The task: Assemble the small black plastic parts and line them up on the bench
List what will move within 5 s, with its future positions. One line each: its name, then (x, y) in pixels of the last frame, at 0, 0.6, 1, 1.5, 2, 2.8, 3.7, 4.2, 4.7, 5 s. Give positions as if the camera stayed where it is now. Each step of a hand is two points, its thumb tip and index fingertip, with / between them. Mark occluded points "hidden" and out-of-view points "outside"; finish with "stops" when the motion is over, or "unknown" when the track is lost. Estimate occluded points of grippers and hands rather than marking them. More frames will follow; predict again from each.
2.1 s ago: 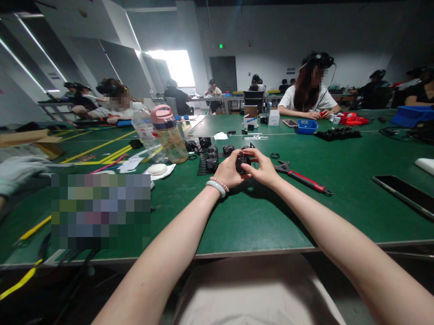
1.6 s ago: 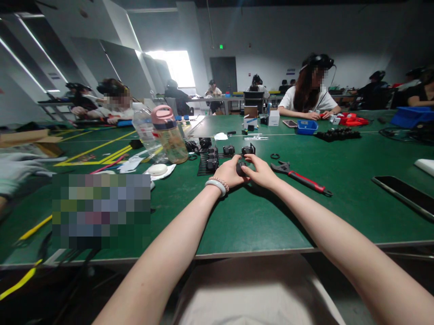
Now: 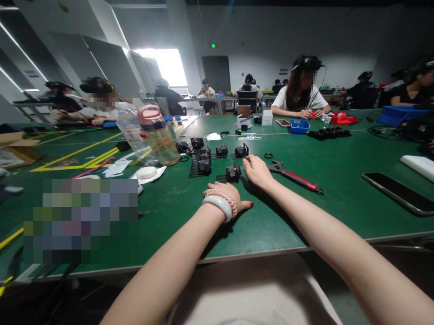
small black plastic assembly: (233, 173) (233, 173) (232, 172) (229, 167) (227, 163) (226, 161) (226, 159) stops
left hand: (254, 205)/(228, 188) (263, 204)/(237, 183) (259, 199)/(234, 180) (254, 188)/(232, 175) (247, 178)/(229, 169) (246, 177)/(231, 170) (244, 176)/(229, 168) stops

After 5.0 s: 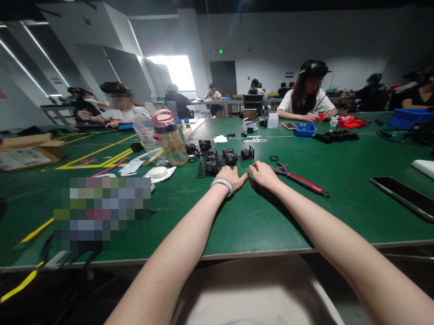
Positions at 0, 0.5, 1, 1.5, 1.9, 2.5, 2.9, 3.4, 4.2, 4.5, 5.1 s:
right hand: (250, 167)/(253, 168) (250, 167)/(253, 168) (250, 167)/(254, 169) (249, 169)/(252, 167) (248, 172)/(247, 166) (244, 170)/(248, 162) stops

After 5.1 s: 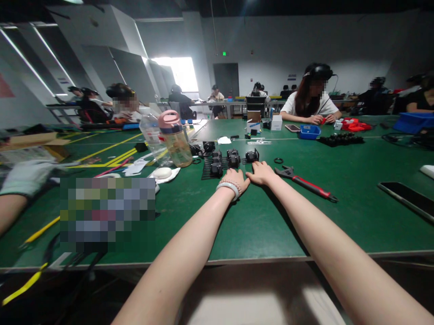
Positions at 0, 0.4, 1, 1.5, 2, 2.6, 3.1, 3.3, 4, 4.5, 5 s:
black plastic assembly with flap: (252, 156) (253, 161) (250, 170) (250, 170) (247, 170) (243, 170) (239, 171) (243, 176) stops
black C-shaped ring clip: (279, 161) (279, 161) (279, 161) (279, 161) (279, 161) (279, 161) (279, 161) (276, 162) (266, 166) (258, 170) (253, 173)
left hand: (251, 178)/(241, 174) (250, 177)/(240, 173) (250, 177)/(245, 160) (252, 177)/(249, 168) (249, 177)/(244, 171) (244, 175)/(237, 163) (239, 173)/(236, 164) (237, 175)/(236, 164) (240, 177)/(238, 166) stops
right hand: (247, 173)/(253, 165) (254, 175)/(257, 173) (254, 182)/(257, 183) (254, 183)/(257, 184) (253, 183)/(255, 184) (249, 186)/(250, 187) (243, 180)/(245, 180) (259, 161)/(260, 158) (269, 166)/(274, 163) (257, 171)/(258, 170) (252, 177)/(249, 173)

